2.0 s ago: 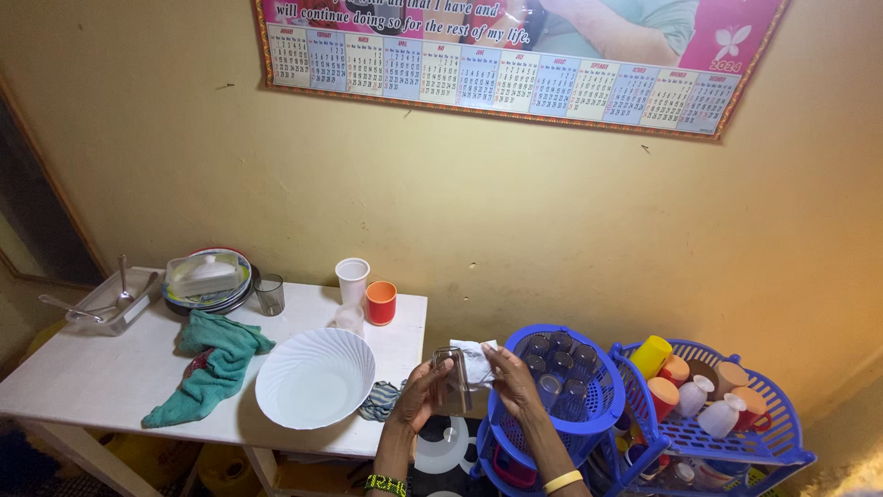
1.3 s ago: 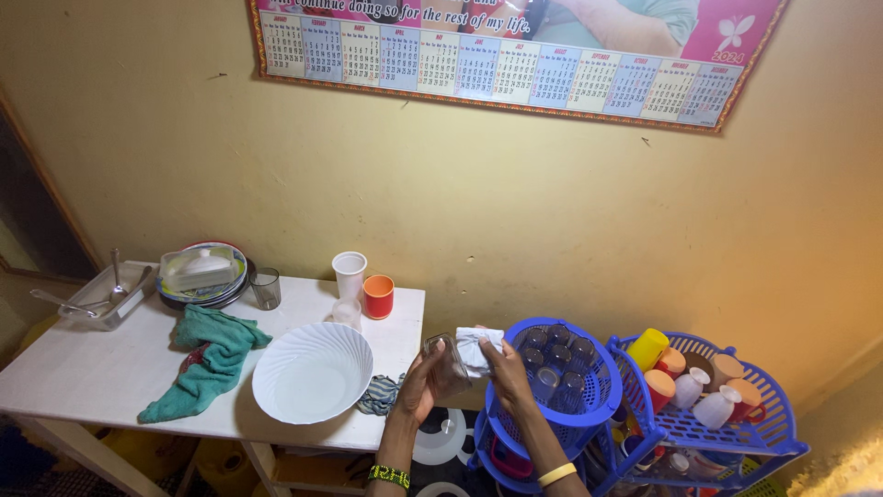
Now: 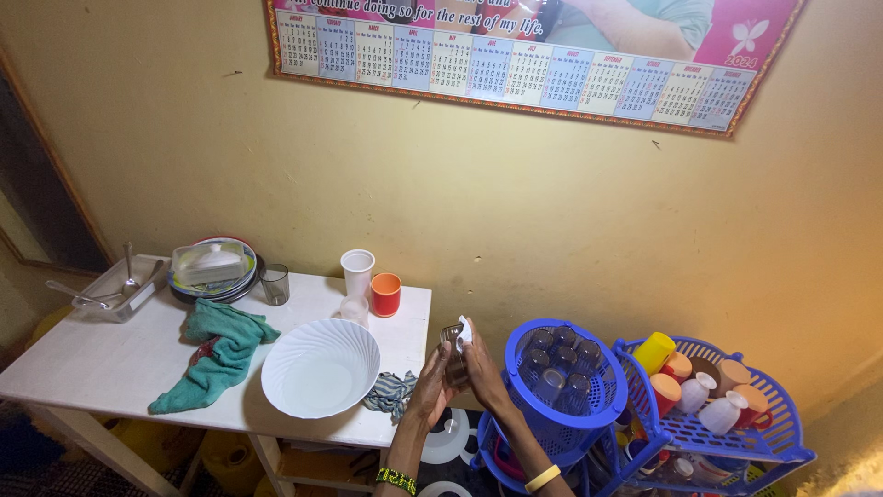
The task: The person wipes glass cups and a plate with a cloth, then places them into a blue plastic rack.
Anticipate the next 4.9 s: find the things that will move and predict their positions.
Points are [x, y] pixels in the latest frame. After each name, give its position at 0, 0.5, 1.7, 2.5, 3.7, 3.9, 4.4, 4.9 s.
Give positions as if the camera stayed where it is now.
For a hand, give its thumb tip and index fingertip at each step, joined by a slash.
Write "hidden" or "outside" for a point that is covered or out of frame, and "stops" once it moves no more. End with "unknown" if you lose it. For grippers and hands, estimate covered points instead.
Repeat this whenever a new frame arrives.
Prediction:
smoky glass tumbler: [454, 353] [460, 347] [449, 339] [443, 335] [434, 343] [432, 345] [452, 350] [438, 342]
small white cloth: [465, 334] [471, 336] [460, 330] [490, 354] [442, 358] [451, 369] [472, 318] [449, 351]
left hand: [442, 347]/[458, 340] [443, 346]/[454, 340] [432, 340]/[450, 332] [426, 334]/[440, 327] [410, 338]/[430, 335] [408, 338]/[429, 336] [426, 335]/[451, 334] [422, 335]/[438, 336]
right hand: [469, 342]/[470, 320] [482, 335]/[473, 325] [461, 340]/[462, 313] [511, 352]/[498, 339] [440, 387]/[429, 357] [469, 377]/[453, 369] [482, 328]/[470, 318] [445, 376]/[437, 353]

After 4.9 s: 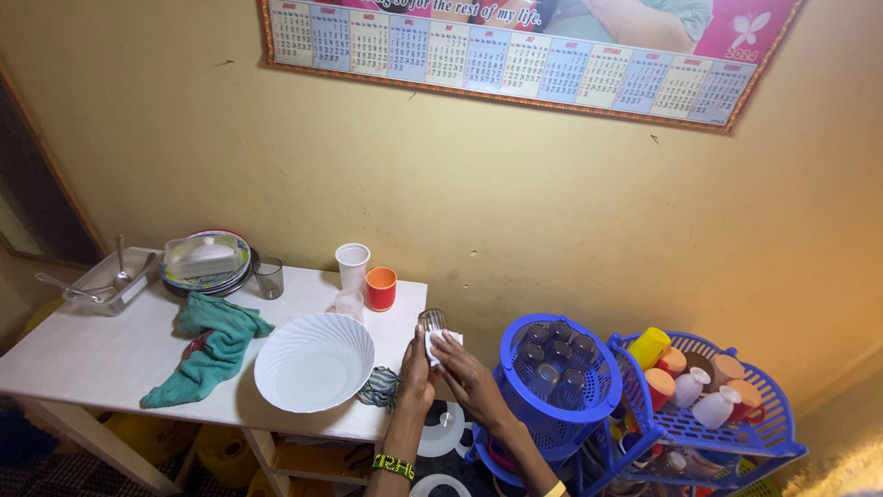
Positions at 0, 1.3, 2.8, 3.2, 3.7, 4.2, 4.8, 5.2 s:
smoky glass tumbler: [433, 335] [427, 344] [406, 345] [418, 340] [413, 339] [424, 344] [420, 342] [425, 352]
small white cloth: [444, 344] [430, 333] [443, 362] [455, 303] [422, 348] [471, 335] [429, 349] [480, 357]
left hand: [417, 328]/[433, 329] [406, 328]/[430, 326] [381, 323]/[400, 331] [390, 330]/[418, 324] [397, 330]/[414, 328] [410, 327]/[427, 329] [407, 334]/[425, 333] [437, 351]/[425, 333]
right hand: [440, 369]/[432, 346] [441, 354]/[431, 338] [462, 371]/[449, 361] [470, 316]/[462, 302] [431, 378]/[415, 366] [488, 346]/[476, 332] [435, 383]/[420, 361] [496, 348]/[485, 337]

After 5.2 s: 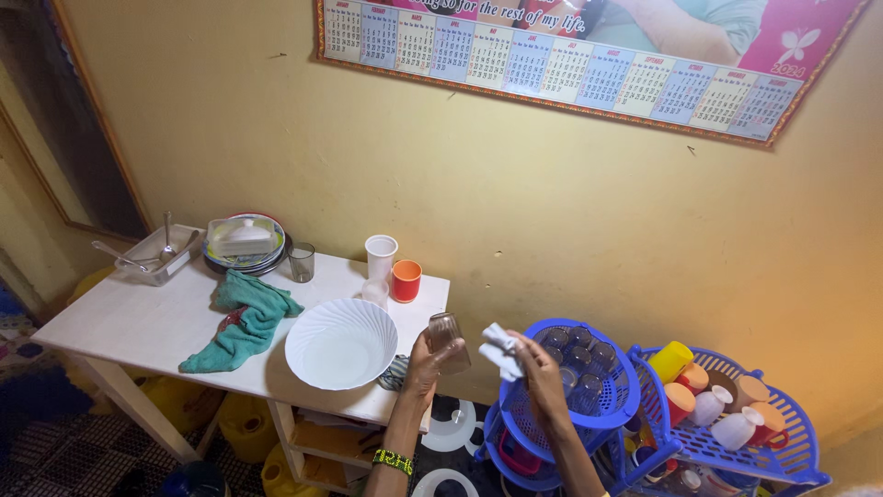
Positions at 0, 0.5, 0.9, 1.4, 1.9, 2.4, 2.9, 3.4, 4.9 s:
smoky glass tumbler: [447, 344] [455, 345] [468, 350] [470, 339] [492, 341] [487, 327] [480, 334] [469, 335] [477, 341]
small white cloth: [501, 352] [464, 323] [475, 335] [491, 327] [509, 331] [508, 336] [495, 329] [485, 326] [499, 336]
left hand: [459, 343]/[448, 326] [474, 361]/[460, 330] [474, 367]/[466, 333] [469, 345]/[473, 314] [496, 367]/[483, 321] [470, 330]/[465, 313] [479, 335]/[464, 309] [468, 328]/[467, 314] [481, 332]/[474, 318]
right hand: [518, 345]/[507, 333] [463, 352]/[455, 328] [483, 345]/[478, 329] [478, 356]/[477, 335] [505, 328]/[501, 320] [505, 335]/[507, 321] [492, 333]/[502, 308] [497, 330]/[497, 308] [517, 328]/[497, 321]

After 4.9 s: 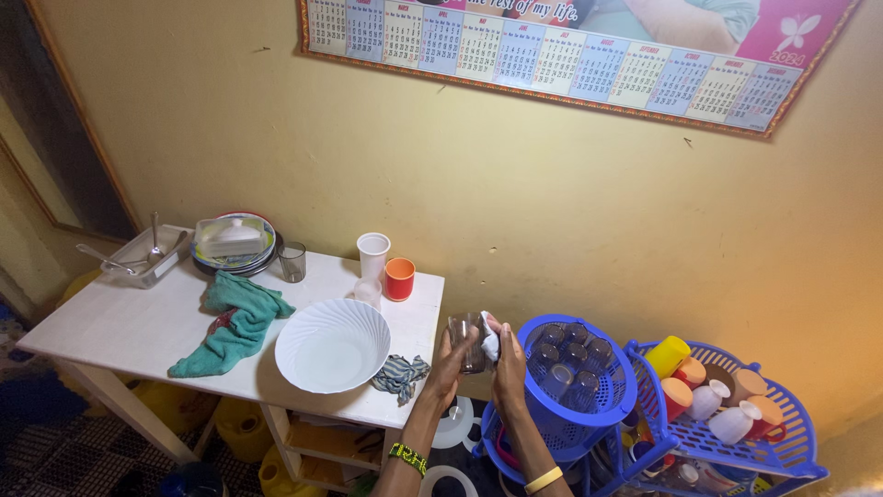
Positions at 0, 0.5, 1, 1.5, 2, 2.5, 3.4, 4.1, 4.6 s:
left hand: [471, 334]/[465, 319] [466, 335]/[473, 330] [462, 333]/[478, 329] [478, 336]/[488, 336] [476, 333]/[453, 333] [465, 332]/[468, 330] [472, 334]/[470, 324] [476, 336]/[474, 329] [467, 331]/[460, 318]
right hand: [508, 329]/[488, 321] [496, 334]/[492, 318] [502, 329]/[484, 321] [508, 334]/[505, 316] [481, 340]/[489, 313] [505, 329]/[497, 318] [485, 338]/[492, 312] [486, 338]/[497, 308] [492, 331]/[494, 307]

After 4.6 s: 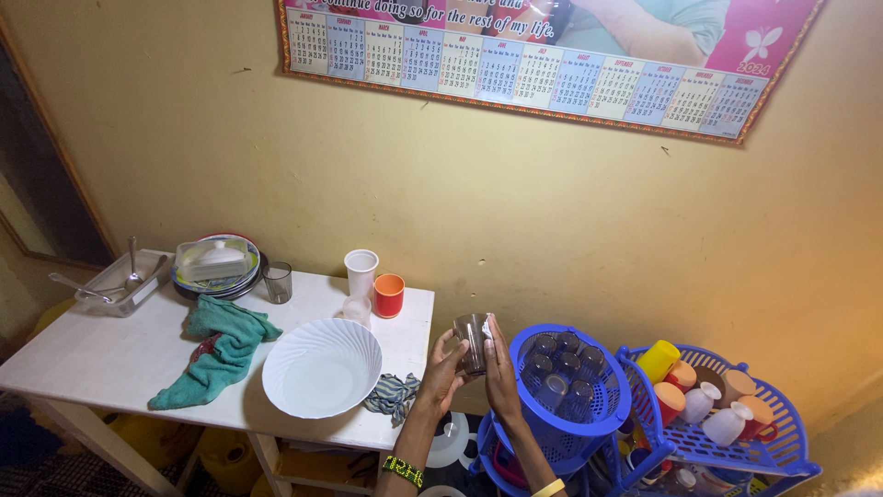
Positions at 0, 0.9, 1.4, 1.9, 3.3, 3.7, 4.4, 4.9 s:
smoky glass tumbler: [473, 342] [470, 348] [483, 358] [493, 360] [473, 358] [447, 350] [441, 366] [410, 368]
small white cloth: [486, 331] [487, 328] [498, 337] [513, 343] [489, 349] [474, 368] [464, 364] [444, 384]
left hand: [465, 343]/[457, 330] [464, 342]/[462, 328] [487, 356]/[483, 346] [504, 360]/[484, 344] [476, 366]/[455, 350] [453, 355]/[431, 345] [428, 330]/[432, 334] [400, 330]/[403, 340]
right hand: [490, 342]/[491, 318] [493, 338]/[494, 316] [504, 351]/[496, 332] [518, 361]/[513, 337] [494, 371]/[498, 340] [488, 367]/[484, 349] [473, 363]/[462, 349] [466, 392]/[446, 378]

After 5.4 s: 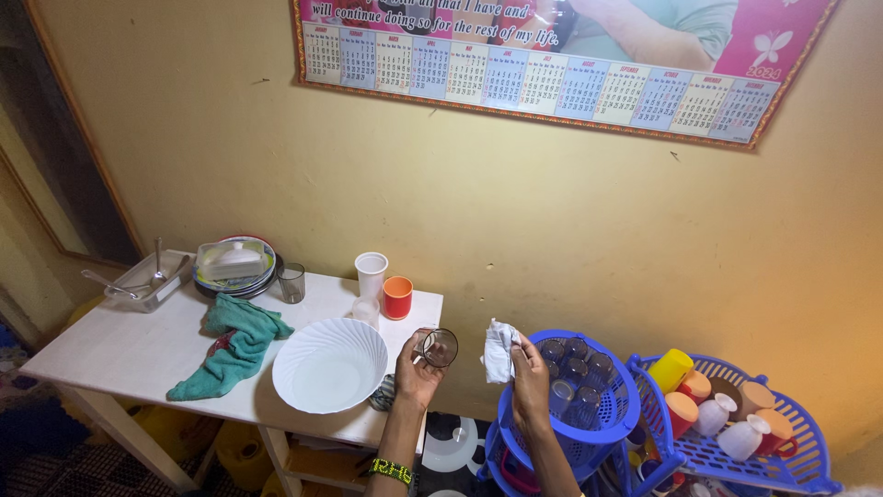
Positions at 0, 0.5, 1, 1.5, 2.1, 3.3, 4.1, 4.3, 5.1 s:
smoky glass tumbler: [436, 348] [441, 346] [442, 348] [453, 345] [466, 341] [475, 346] [476, 356] [481, 356] [478, 364]
small white cloth: [499, 351] [470, 340] [457, 369] [458, 372] [483, 356] [504, 340] [505, 349] [507, 348] [501, 357]
left hand: [413, 338]/[424, 338] [423, 338]/[427, 336] [429, 338]/[432, 338] [445, 340]/[437, 332] [469, 352]/[455, 319] [476, 365]/[466, 334] [478, 373]/[474, 340] [469, 346]/[465, 348] [464, 347]/[470, 364]
right hand: [514, 346]/[509, 333] [481, 356]/[479, 339] [462, 377]/[461, 350] [469, 374]/[467, 362] [493, 352]/[492, 344] [511, 345]/[495, 348] [515, 348]/[495, 354] [517, 346]/[497, 353] [508, 348]/[493, 355]

